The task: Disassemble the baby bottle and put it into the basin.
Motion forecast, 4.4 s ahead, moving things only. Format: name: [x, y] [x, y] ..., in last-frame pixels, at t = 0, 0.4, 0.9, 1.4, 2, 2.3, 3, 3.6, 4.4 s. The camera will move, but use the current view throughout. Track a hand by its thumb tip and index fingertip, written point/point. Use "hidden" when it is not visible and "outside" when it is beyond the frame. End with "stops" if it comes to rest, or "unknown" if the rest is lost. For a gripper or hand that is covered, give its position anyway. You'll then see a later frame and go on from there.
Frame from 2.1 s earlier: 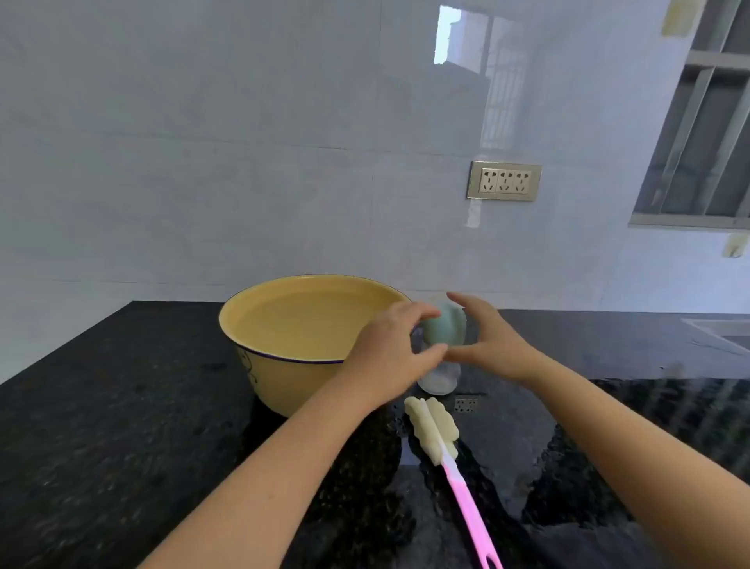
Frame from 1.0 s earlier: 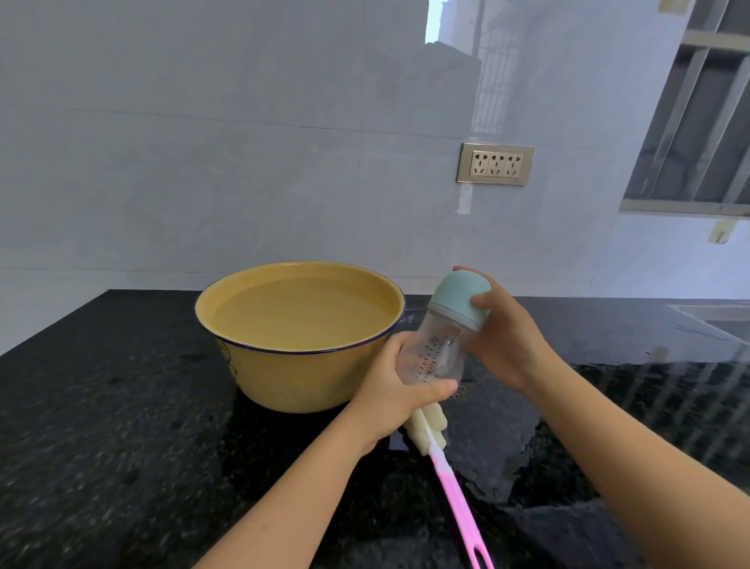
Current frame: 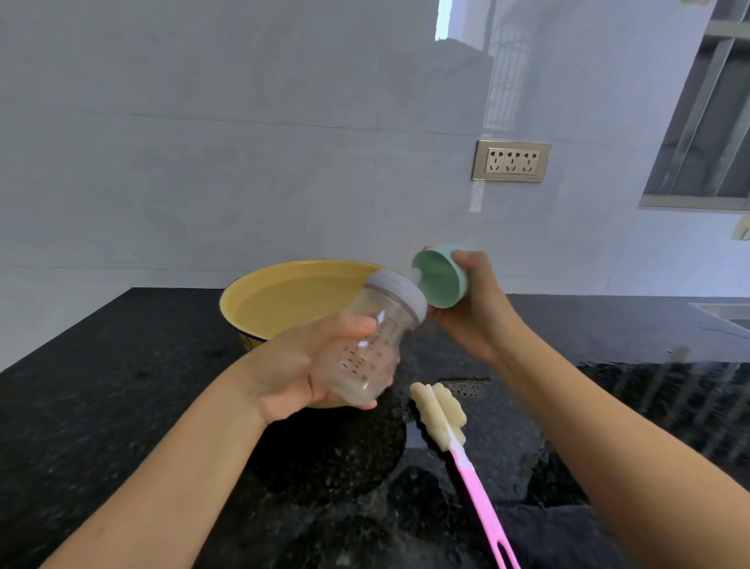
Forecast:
clear baby bottle body: [363, 352] [308, 309] [298, 287] [303, 291] [305, 293] [311, 295] [304, 296] [298, 298] [307, 308]
mint green bottle cap: [441, 276] [392, 294] [329, 317] stops
grey bottle screw ring: [397, 294] [334, 271] [324, 268] [327, 272] [333, 282] [335, 274] [333, 291] stops
clear silicone nipple: [412, 277] [385, 271] [359, 265] [359, 272] [364, 272] [366, 272] [331, 278] [376, 257] hidden
left hand: [374, 335]/[404, 340] [350, 339]/[335, 269] [319, 315]/[320, 244] [324, 321]/[322, 254] [324, 322]/[316, 267] [325, 326]/[319, 277] [331, 313]/[321, 278] [326, 299]/[323, 277] [316, 335]/[292, 317]
right hand: [443, 252]/[423, 255] [354, 311]/[370, 287] [347, 225]/[336, 261] [326, 292]/[329, 233] [325, 261]/[335, 284] [353, 301]/[333, 260] [337, 270]/[338, 265] [380, 241]/[382, 243] [367, 313]/[364, 309]

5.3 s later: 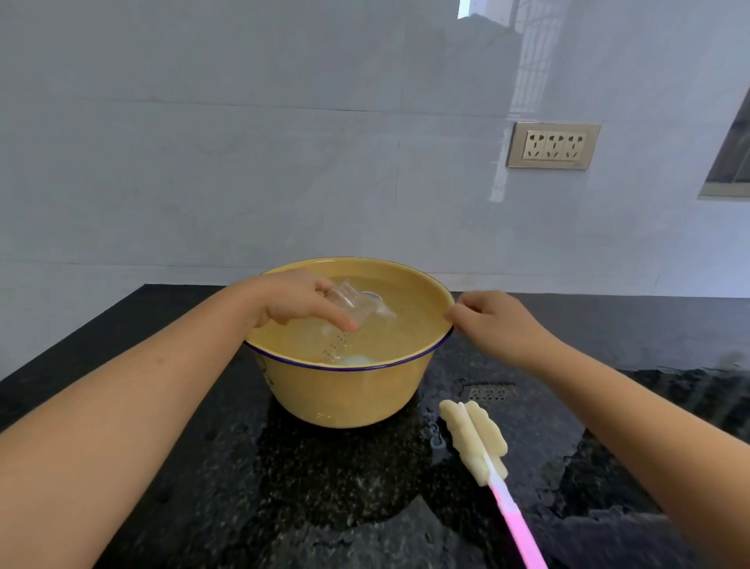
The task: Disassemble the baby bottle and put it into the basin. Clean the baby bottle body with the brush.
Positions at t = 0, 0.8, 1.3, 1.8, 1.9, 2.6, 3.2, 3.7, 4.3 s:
clear baby bottle body: [332, 319] [341, 304] [318, 301] [318, 312] [319, 314] [322, 306] [329, 299] [330, 312] [326, 315]
pink-handled sponge brush: [497, 485] [550, 436] [390, 275] [392, 306] [410, 306] [379, 287] [349, 281] [352, 320] [349, 295]
left hand: [361, 326]/[353, 309] [292, 313]/[328, 295] [328, 321]/[312, 296] [330, 326]/[301, 326] [326, 330]/[306, 321] [329, 330]/[334, 294] [344, 325]/[344, 291] [329, 332]/[340, 297] [334, 338]/[335, 315]
right hand: [448, 311]/[462, 331] [459, 358]/[481, 366] [411, 270]/[392, 264] [387, 314]/[388, 266] [412, 318]/[410, 285] [385, 286]/[359, 280] [355, 275]/[383, 276] [351, 313]/[382, 317] [343, 300]/[352, 287]

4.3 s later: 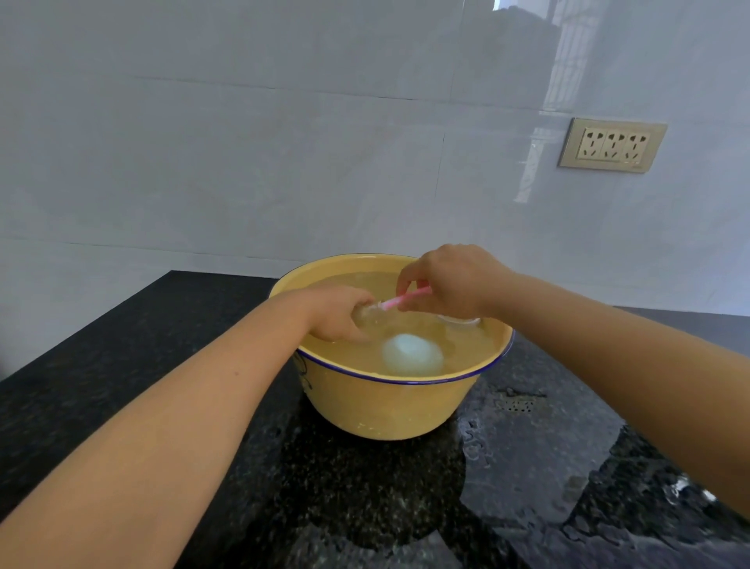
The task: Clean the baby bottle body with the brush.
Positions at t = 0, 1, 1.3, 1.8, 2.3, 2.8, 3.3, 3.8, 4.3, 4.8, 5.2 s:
clear baby bottle body: [364, 316] [366, 298] [367, 301] [365, 301] [366, 302] [363, 305] [357, 316] [366, 317] [365, 319] [351, 325] [352, 310]
pink-handled sponge brush: [402, 298] [406, 295] [408, 300] [403, 299] [410, 289] [443, 299] [448, 302] [423, 301] [393, 301] [413, 294] [455, 292]
left hand: [373, 340]/[372, 316] [372, 322]/[383, 279] [374, 325]/[381, 277] [374, 326]/[381, 280] [378, 328]/[383, 285] [371, 328]/[373, 294] [346, 319]/[360, 311] [361, 334]/[346, 322] [370, 334]/[346, 320] [392, 328]/[360, 320] [394, 290]/[375, 296]
right hand: [388, 301]/[395, 287] [393, 304]/[421, 306] [390, 298]/[402, 291] [387, 295]/[393, 293] [395, 286]/[394, 274] [443, 302]/[433, 292] [435, 305]/[438, 290] [420, 290]/[403, 286] [388, 292]/[394, 297] [411, 288]/[404, 281] [462, 307]/[446, 280]

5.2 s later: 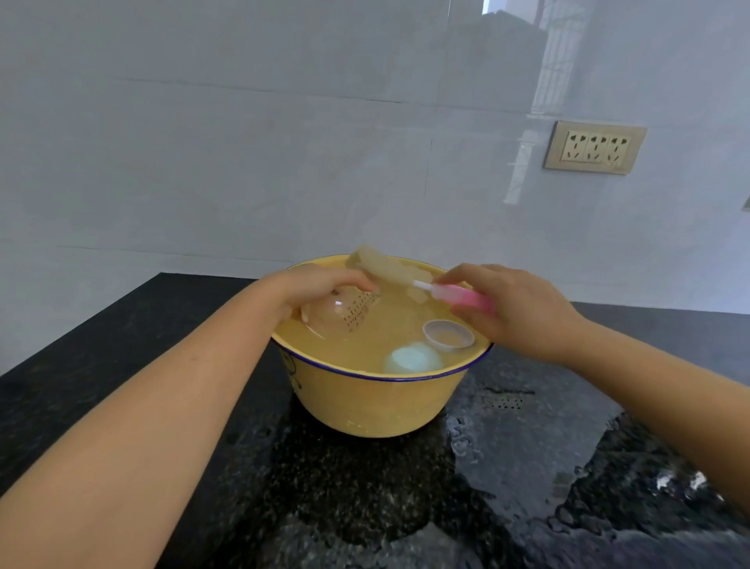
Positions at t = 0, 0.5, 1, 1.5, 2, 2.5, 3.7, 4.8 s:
clear baby bottle body: [341, 310] [340, 303] [357, 290] [385, 299] [371, 295] [363, 291] [369, 267] [366, 256]
pink-handled sponge brush: [442, 291] [420, 271] [381, 262] [434, 278] [449, 267] [428, 266] [413, 248] [417, 256]
left hand: [382, 289]/[364, 296] [382, 279]/[368, 290] [366, 307]/[348, 276] [352, 299]/[393, 281] [333, 304]/[369, 280] [394, 273]/[375, 288] [328, 215]/[387, 258] [354, 198]/[392, 240]
right hand: [449, 305]/[433, 279] [419, 274]/[405, 250] [402, 244]/[421, 258] [423, 289]/[441, 286] [438, 269]/[457, 273] [433, 264]/[431, 274] [416, 244]/[399, 214] [417, 251]/[407, 233]

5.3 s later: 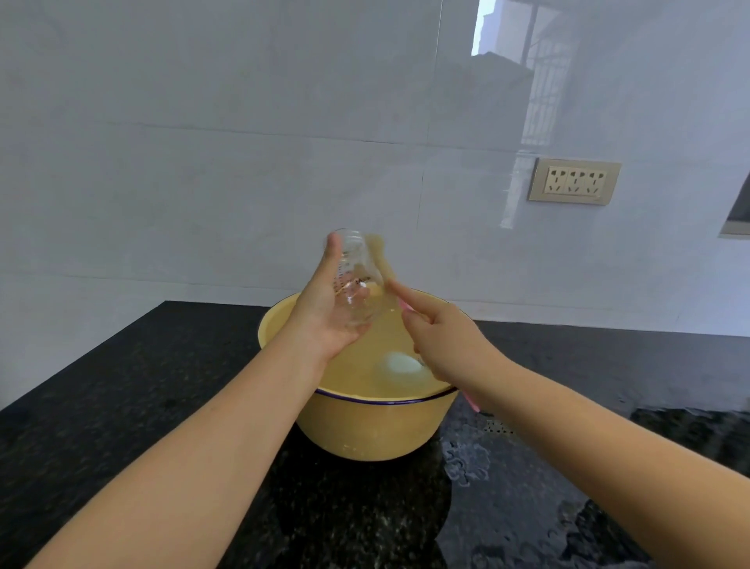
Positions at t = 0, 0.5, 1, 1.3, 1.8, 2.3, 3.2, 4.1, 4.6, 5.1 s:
clear baby bottle body: [356, 282] [357, 282] [360, 275] [360, 272] [368, 298] [350, 296] [361, 262] [366, 283] [361, 304] [375, 301]
pink-handled sponge brush: [403, 304] [403, 308] [401, 287] [402, 288] [391, 266] [383, 276] [399, 330] [418, 324] [406, 356] [406, 356]
left hand: [342, 236]/[373, 268] [359, 241]/[371, 271] [371, 250]/[386, 266] [372, 248]/[375, 267] [373, 255]/[377, 272] [312, 236]/[361, 276] [375, 242]/[363, 244] [393, 282]/[369, 254] [387, 326]/[372, 275] [391, 323]/[360, 269]
right hand: [412, 307]/[385, 271] [398, 299]/[372, 283] [399, 284]/[375, 266] [408, 289]/[385, 267] [395, 266]/[371, 205] [424, 326]/[380, 283] [397, 333]/[375, 321] [421, 338]/[404, 307] [384, 301]/[387, 277] [398, 273]/[387, 296]

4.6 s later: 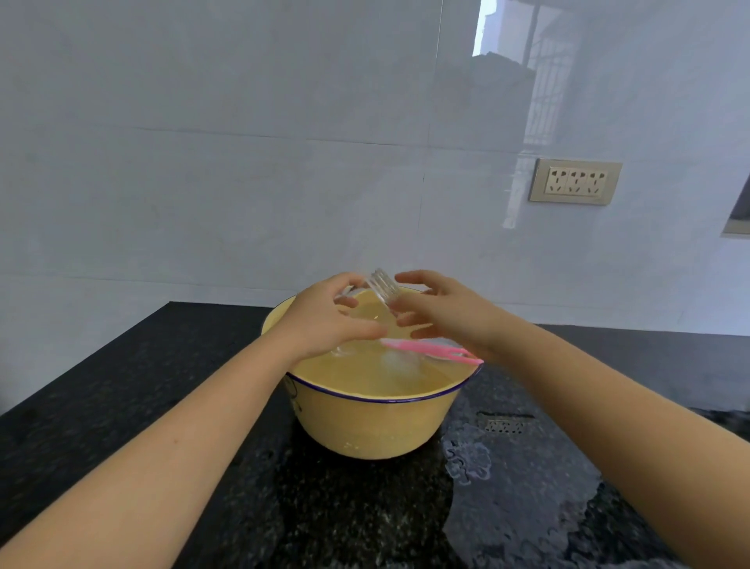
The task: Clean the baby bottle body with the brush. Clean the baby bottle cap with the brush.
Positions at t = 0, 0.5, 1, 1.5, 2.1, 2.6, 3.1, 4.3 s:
clear baby bottle body: [362, 305] [376, 301] [376, 284] [377, 293] [410, 324] [464, 318] [520, 400] [515, 433]
left hand: [388, 326]/[373, 276] [392, 323]/[362, 270] [397, 284]/[362, 242] [402, 298]/[380, 238] [422, 358]/[410, 279] [403, 389]/[401, 349] [363, 444]/[366, 433] [367, 324]/[378, 322]
right hand: [385, 302]/[388, 277] [399, 274]/[388, 297] [392, 288]/[374, 306] [404, 293]/[398, 302] [400, 278]/[376, 305] [450, 362]/[452, 295] [500, 447]/[510, 367] [412, 330]/[395, 321]

